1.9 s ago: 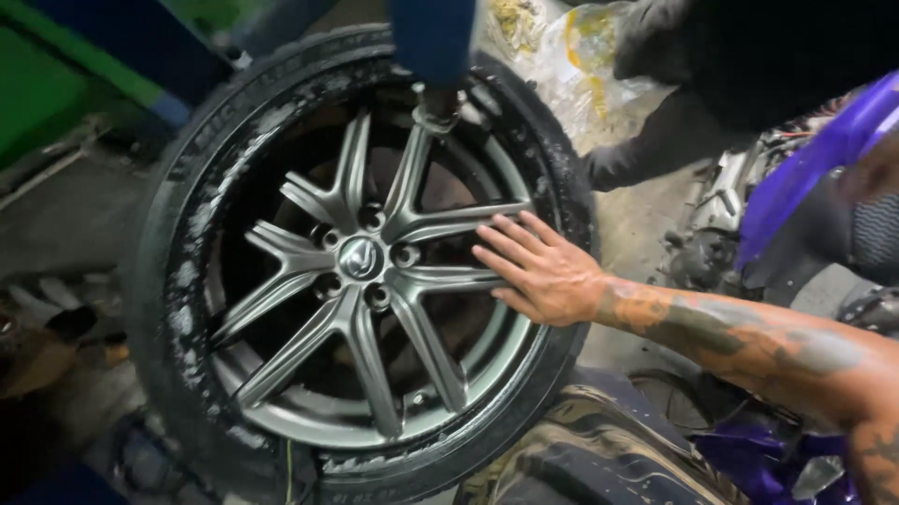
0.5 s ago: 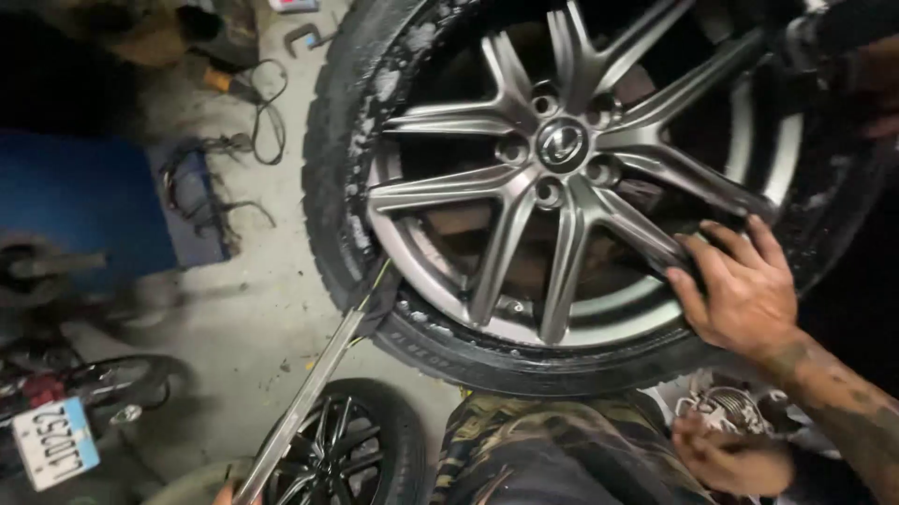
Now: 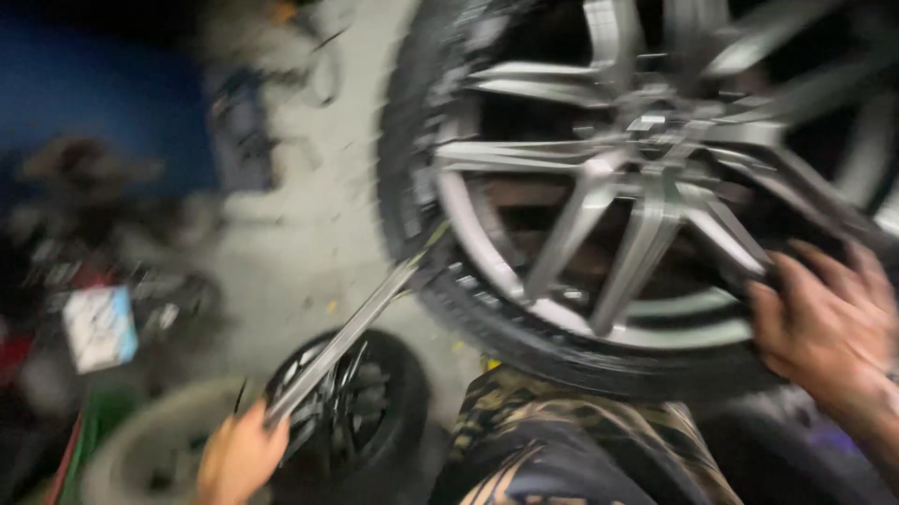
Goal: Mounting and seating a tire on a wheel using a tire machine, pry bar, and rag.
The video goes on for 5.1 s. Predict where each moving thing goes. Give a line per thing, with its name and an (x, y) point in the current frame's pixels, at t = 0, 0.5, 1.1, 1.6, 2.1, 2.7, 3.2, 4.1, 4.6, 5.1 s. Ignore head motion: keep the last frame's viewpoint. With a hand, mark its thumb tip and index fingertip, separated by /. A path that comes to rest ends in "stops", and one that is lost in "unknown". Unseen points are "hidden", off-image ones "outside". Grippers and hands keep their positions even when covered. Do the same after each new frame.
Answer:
silver pry bar with black-wrapped tip: (341, 341) (327, 379) (312, 378) (318, 316) stops
dark flat pry bar: hidden hidden hidden hidden hidden hidden hidden (679, 198) (807, 246) outside
left hand: (282, 419)/(265, 406) (287, 455)/(271, 450) (281, 451)/(274, 429) (268, 407)/(289, 361) (210, 353)/(256, 335) (835, 450)/(857, 357) (760, 474)/(765, 380) (647, 479)/(628, 425) (768, 379)/(812, 304) (746, 346)/(791, 275)
right hand: (757, 287)/(777, 267) outside/(415, 476) (269, 432)/(282, 416) (675, 303)/(702, 273) (673, 317)/(712, 282) (788, 322)/(878, 297) (884, 397)/(874, 367) (670, 264)/(653, 273) (761, 315)/(742, 326) (832, 365)/(807, 376)

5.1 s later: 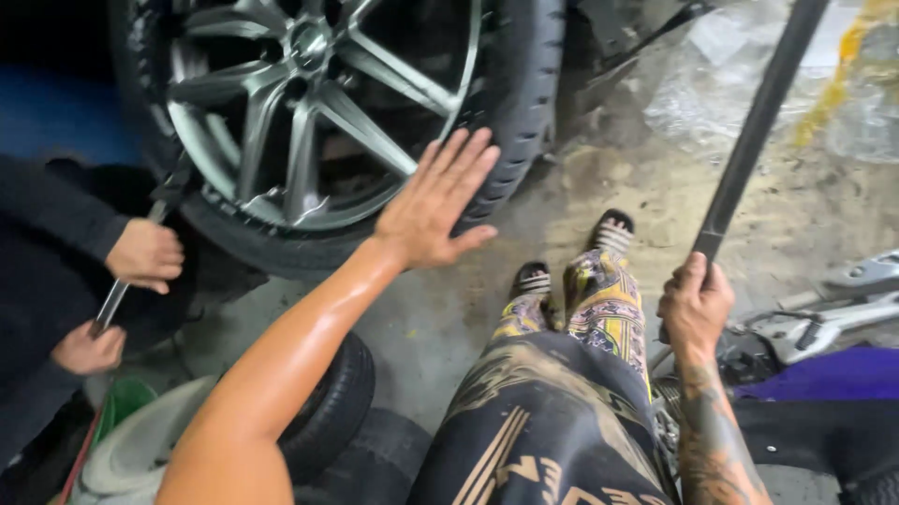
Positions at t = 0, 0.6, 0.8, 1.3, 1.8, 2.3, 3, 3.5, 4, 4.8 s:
dark flat pry bar: (754, 133) (723, 59) (719, 70) (690, 53) (736, 36) outside (864, 47) (843, 44) outside (653, 224)
off-white checkered rag: hidden (508, 11) (508, 11) (508, 11) (508, 11) (508, 11) (462, 73) outside (657, 31) (488, 415)
left hand: (495, 238)/(491, 152) (447, 271)/(398, 215) (431, 263)/(386, 222) (447, 260)/(397, 216) (432, 252)/(391, 215) (740, 24)/(727, 43) (474, 95)/(452, 116) (632, 36)/(621, 47) (621, 98)/(603, 94) (549, 312)/(527, 242)
right hand: (695, 255)/(680, 276) (739, 194)/(741, 209) (739, 181)/(750, 203) (730, 188)/(737, 206) (751, 187)/(758, 205) (806, 86)/(806, 46) outside outside/(893, 44) outside/(880, 12) (637, 226)/(629, 220)

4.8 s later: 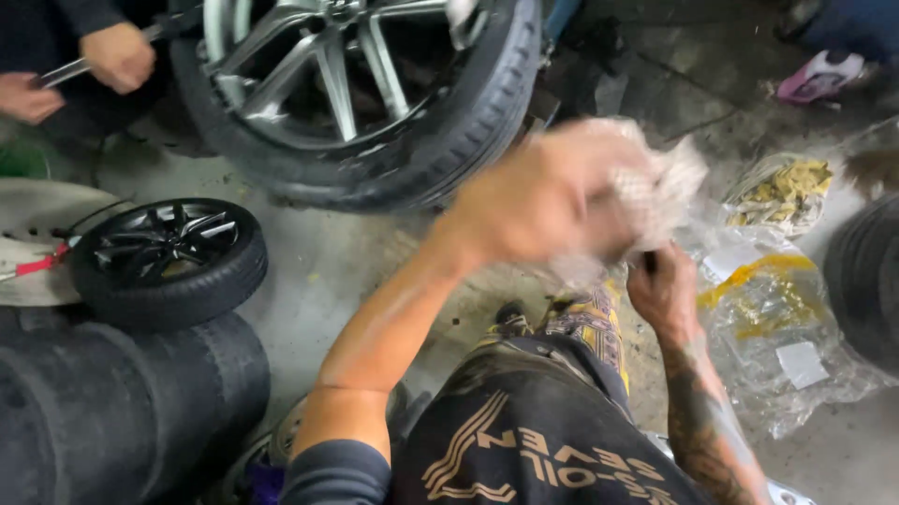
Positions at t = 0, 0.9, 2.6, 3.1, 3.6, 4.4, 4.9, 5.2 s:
dark flat pry bar: (649, 258) (526, 174) hidden (423, 134) (435, 266) (417, 253) (398, 248) (372, 236)
off-white checkered rag: (646, 189) (389, 19) outside outside outside (373, 24) (334, 12) (327, 32)
left hand: (619, 216)/(642, 163) outside outside (426, 57)/(459, 68) (437, 110)/(461, 101) (438, 171)/(443, 154) (408, 143)/(419, 112) (388, 130)/(374, 80)
right hand: (639, 251)/(636, 244) (527, 204)/(541, 211) unknown

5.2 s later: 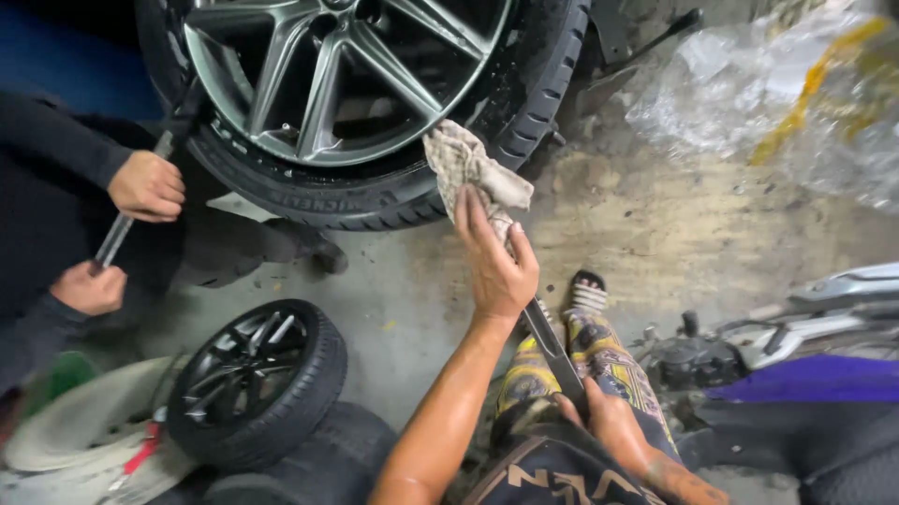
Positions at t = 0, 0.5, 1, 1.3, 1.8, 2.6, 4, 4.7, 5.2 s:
dark flat pry bar: (539, 330) (530, 334) (541, 349) (541, 401) hidden hidden hidden hidden hidden
off-white checkered rag: (473, 175) (444, 174) (439, 192) (440, 191) (479, 193) (524, 185) (516, 200) (462, 192) (507, 202)
left hand: (516, 225)/(480, 190) (484, 229)/(445, 195) (497, 275)/(443, 235) (501, 276)/(450, 235) (529, 268)/(486, 227) (568, 255)/(540, 215) (530, 281)/(515, 232) (512, 277)/(470, 226) (535, 276)/(509, 235)
right hand: (560, 404)/(582, 395) (557, 401)/(557, 387) (572, 420)/(567, 398) (512, 173)/(466, 177) (562, 123)/(512, 168) (589, 137)/(563, 162) (609, 107)/(589, 141) (547, 112)/(529, 143) (558, 148)/(549, 159)

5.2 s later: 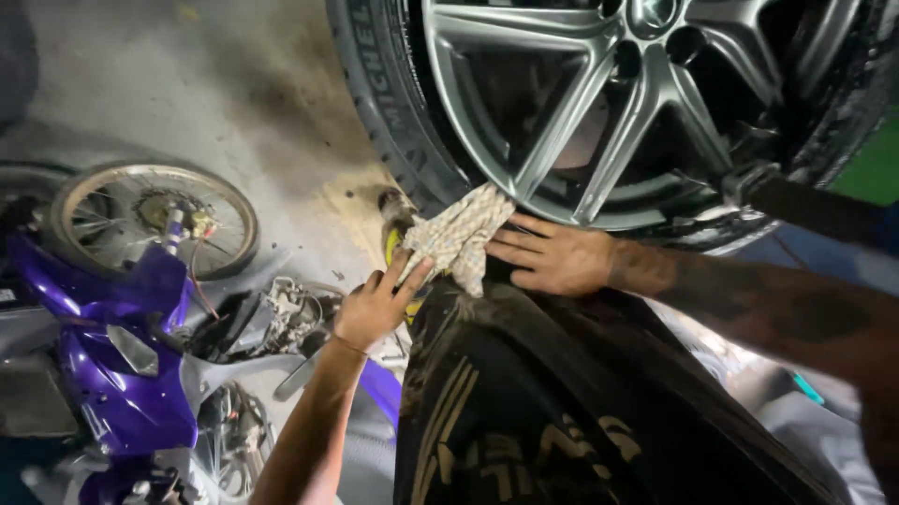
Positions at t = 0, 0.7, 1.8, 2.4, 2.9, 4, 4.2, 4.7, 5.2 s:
off-white checkered rag: (461, 236) (465, 249) (461, 253) (476, 249) (477, 260) (490, 249) (499, 238) (480, 225) (500, 203)
left hand: (397, 294)/(428, 261) (403, 297)/(435, 268) (400, 298)/(431, 273) (408, 301)/(446, 266) (415, 293)/(444, 266) (418, 290)/(454, 264) (431, 289)/(464, 252) (413, 276)/(445, 250) (436, 265)/(467, 232)
right hand: (533, 285)/(519, 275) (522, 290)/(503, 278) (566, 317)/(536, 303) (569, 317)/(532, 300) (567, 316)/(527, 302) (574, 314)/(522, 292) (579, 295)/(549, 282) (559, 291)/(520, 273) (598, 261)/(569, 252)

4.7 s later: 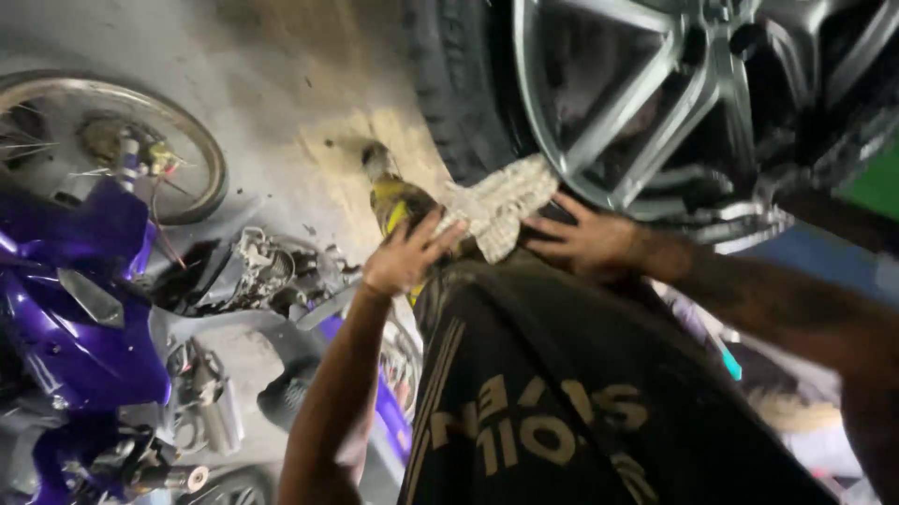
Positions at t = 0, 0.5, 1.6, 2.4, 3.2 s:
dark flat pry bar: hidden hidden (413, 208) outside outside
off-white checkered rag: (499, 203) (521, 182) (510, 113) (538, 37) (852, 110)
left hand: (428, 251)/(462, 226) (452, 240)/(487, 208) (405, 246)/(433, 190) (539, 292)/(566, 282) (609, 132)/(649, 60)
right hand: (572, 274)/(534, 254) (616, 244)/(587, 234) (457, 178)/(457, 158) (517, 21)/outside outside

